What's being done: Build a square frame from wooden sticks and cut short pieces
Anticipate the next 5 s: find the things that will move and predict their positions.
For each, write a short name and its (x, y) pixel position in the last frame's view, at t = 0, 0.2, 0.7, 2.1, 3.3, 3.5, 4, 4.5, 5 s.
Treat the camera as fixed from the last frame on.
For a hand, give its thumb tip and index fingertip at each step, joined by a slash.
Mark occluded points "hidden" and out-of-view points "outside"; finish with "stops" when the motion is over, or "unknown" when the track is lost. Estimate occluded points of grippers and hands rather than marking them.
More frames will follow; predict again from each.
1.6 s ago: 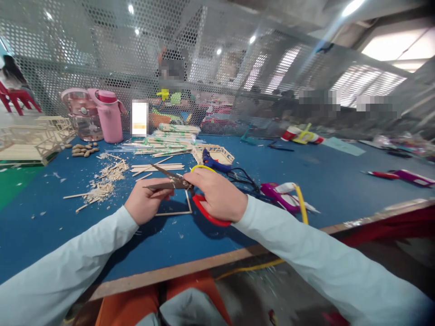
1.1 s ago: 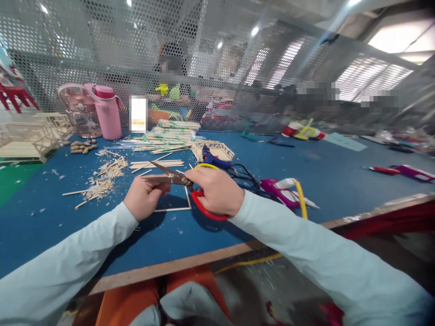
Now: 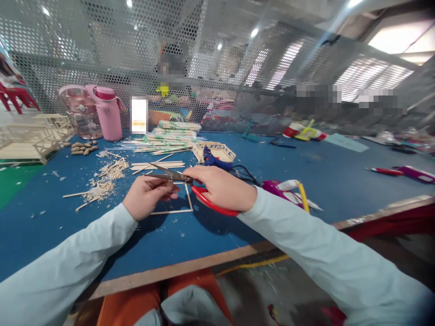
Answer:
scissors with red and yellow handles: (188, 181) (192, 170) (177, 172) (223, 189) (186, 173) (183, 171) (185, 168) (179, 168) (181, 168)
bunch of short wooden sticks: (170, 184) (164, 176) (163, 179) (133, 171) (154, 178) (155, 178) (162, 172) (165, 177) (167, 175)
left hand: (211, 190)/(208, 187) (205, 178)/(203, 176) (204, 178)/(203, 179) (167, 170)/(167, 171) (189, 173)/(190, 176) (191, 175)/(192, 176) (200, 167)/(201, 171) (204, 171)/(202, 174) (206, 173)/(206, 177)
right hand: (225, 188)/(213, 187) (223, 180)/(215, 177) (197, 192)/(195, 170) (245, 191)/(246, 185) (221, 175)/(215, 172) (221, 176)/(214, 172) (220, 173)/(217, 171) (218, 175)/(215, 171) (203, 188)/(203, 171)

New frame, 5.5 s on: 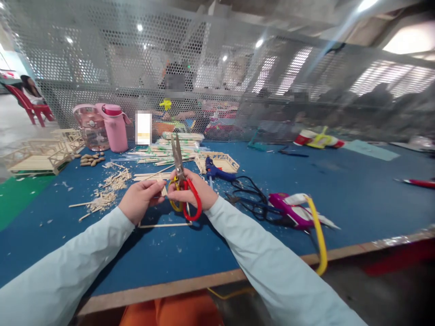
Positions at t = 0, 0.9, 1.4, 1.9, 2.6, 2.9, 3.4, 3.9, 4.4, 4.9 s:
scissors with red and yellow handles: (181, 180) (179, 182) (178, 184) (177, 185) (179, 180) (183, 179) (188, 173) (187, 175) (187, 175) (177, 191)
bunch of short wooden sticks: (163, 188) (163, 185) (163, 184) (163, 185) (158, 181) (159, 181) (166, 179) (167, 185) (167, 186) (168, 200)
left hand: (200, 184)/(198, 191) (201, 184)/(202, 183) (200, 184)/(196, 175) (202, 185)/(198, 180) (194, 180)/(188, 177) (194, 180)/(188, 177) (191, 177)/(196, 178) (191, 178)/(196, 179) (192, 177)/(196, 183) (206, 213)/(200, 208)
right hand: (199, 201)/(203, 182) (196, 201)/(200, 185) (198, 199)/(197, 186) (198, 199)/(195, 188) (190, 192)/(199, 179) (192, 188)/(202, 177) (201, 185)/(207, 175) (202, 188)/(207, 177) (204, 189)/(208, 177) (201, 209)/(198, 197)

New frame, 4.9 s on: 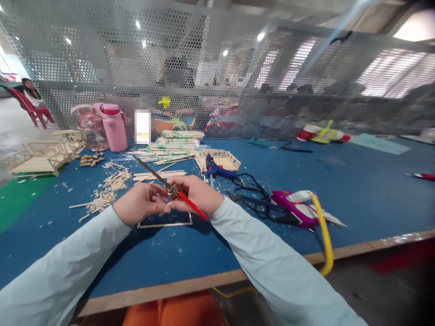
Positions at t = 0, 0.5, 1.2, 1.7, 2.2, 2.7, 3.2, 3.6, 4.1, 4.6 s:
scissors with red and yellow handles: (175, 191) (190, 171) (167, 190) (166, 190) (168, 189) (167, 189) (167, 189) (169, 188) (188, 179) (191, 175)
bunch of short wooden sticks: (167, 201) (156, 176) (141, 168) (143, 172) (146, 175) (146, 173) (145, 173) (143, 169) (156, 182) (154, 190)
left hand: (205, 213)/(200, 208) (190, 177)/(186, 176) (178, 165)/(173, 168) (182, 168)/(177, 171) (187, 171)/(180, 174) (186, 171)/(180, 174) (185, 171)/(177, 175) (178, 168)/(174, 169) (200, 184)/(195, 185) (192, 177)/(190, 188)
right hand: (200, 209)/(197, 197) (204, 174)/(208, 172) (193, 193)/(187, 193) (196, 192)/(184, 194) (191, 195)/(184, 183) unknown

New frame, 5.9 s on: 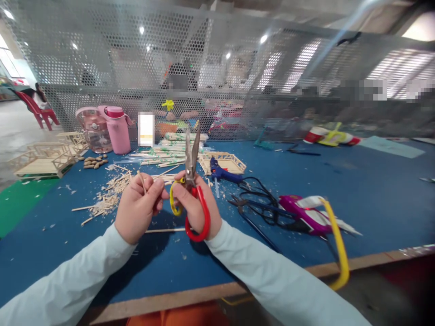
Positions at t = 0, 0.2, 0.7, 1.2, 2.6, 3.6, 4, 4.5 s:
scissors with red and yellow handles: (190, 186) (197, 181) (200, 178) (184, 188) hidden (203, 178) (201, 175) (199, 177)
bunch of short wooden sticks: (144, 184) (153, 190) (149, 188) (139, 182) (152, 179) (155, 196) (153, 195) (153, 192)
left hand: (198, 180)/(181, 189) (204, 188)/(188, 199) (206, 188)/(185, 194) (193, 177)/(175, 185) (188, 178)/(175, 185) (205, 196)/(186, 202) (209, 196)/(185, 201) (210, 195)/(185, 200)
right hand: (203, 187)/(206, 182) (207, 186)/(211, 178) (212, 185)/(217, 172) (202, 190)/(201, 187) unknown

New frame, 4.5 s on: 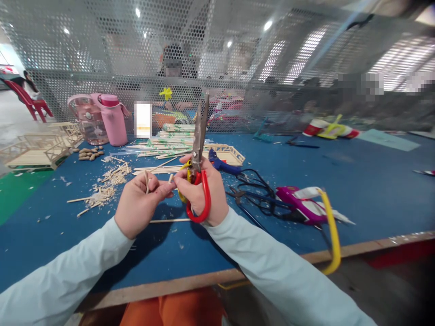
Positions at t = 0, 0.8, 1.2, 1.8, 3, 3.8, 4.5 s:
scissors with red and yellow handles: (196, 168) (191, 169) (187, 171) (186, 171) (179, 181) (178, 183) (186, 172)
bunch of short wooden sticks: (148, 183) (170, 192) (170, 190) (171, 193) (163, 184) (162, 181) (172, 191)
left hand: (207, 185)/(182, 191) (205, 190)/(208, 191) (211, 195)/(208, 200) (216, 197)/(211, 207) (205, 183)/(206, 185) (206, 183)/(207, 189) (214, 198)/(216, 203)
right hand: (207, 178)/(213, 163) (204, 185)/(206, 169) (203, 187)/(205, 172) (202, 189)/(203, 172) (196, 200)/(199, 176) (193, 200)/(196, 177) (201, 190)/(206, 173)

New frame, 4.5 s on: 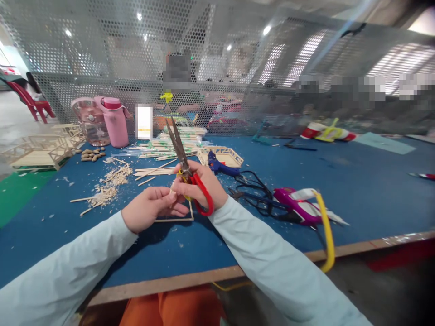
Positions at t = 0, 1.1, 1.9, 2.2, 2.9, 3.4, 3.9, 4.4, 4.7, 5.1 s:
scissors with red and yellow handles: (188, 173) (201, 164) (201, 165) (195, 166) (186, 167) (182, 171) (226, 192) (214, 211) stops
bunch of short wooden sticks: (173, 191) (174, 180) (173, 179) (172, 182) (163, 177) (165, 182) (159, 177) (164, 183) stops
black cutting pliers: (247, 204) (247, 204) (247, 204) (247, 204) (247, 204) (247, 204) (247, 204) (247, 204) (243, 204) (255, 189)
left hand: (214, 198)/(215, 203) (200, 185)/(204, 189) (205, 187)/(200, 188) (200, 182)/(200, 178) (209, 193)/(205, 188) (209, 198)/(208, 195) (204, 187)/(202, 185) (208, 194)/(207, 191) stops
right hand: (202, 191)/(206, 174) (211, 174)/(220, 162) (210, 174)/(220, 162) (207, 180)/(215, 166) (204, 183)/(209, 169) (201, 190)/(203, 175) (254, 208)/(256, 196) (266, 217)/(262, 208) (281, 214)/(282, 214) (289, 193)/(292, 187)

